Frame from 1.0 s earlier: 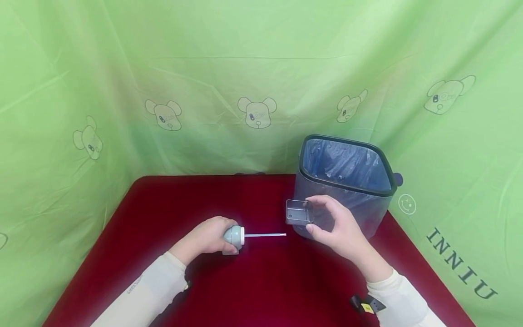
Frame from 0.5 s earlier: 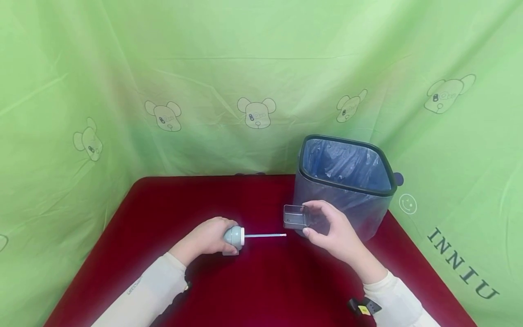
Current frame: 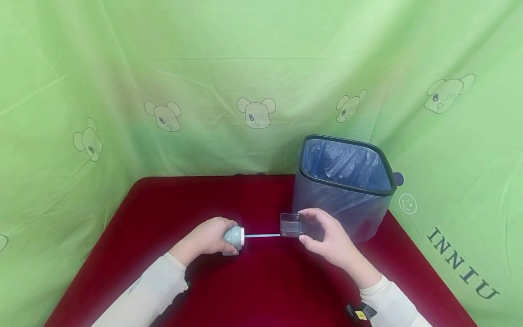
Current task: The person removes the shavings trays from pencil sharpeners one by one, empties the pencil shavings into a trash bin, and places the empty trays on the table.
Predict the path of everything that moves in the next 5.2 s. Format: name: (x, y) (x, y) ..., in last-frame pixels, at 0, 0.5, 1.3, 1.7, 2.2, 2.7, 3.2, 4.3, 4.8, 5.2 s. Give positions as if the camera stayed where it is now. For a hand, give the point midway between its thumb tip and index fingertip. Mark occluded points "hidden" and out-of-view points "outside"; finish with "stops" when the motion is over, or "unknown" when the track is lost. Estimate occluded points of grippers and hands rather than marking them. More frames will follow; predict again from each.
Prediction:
clear plastic shavings tray: (292, 225) (289, 229) (286, 237) (284, 239) (283, 241) (281, 246) (279, 250) (277, 252) stops
right hand: (306, 228) (303, 232) (299, 239) (297, 242) (296, 244) (294, 248) (293, 251) (290, 255) stops

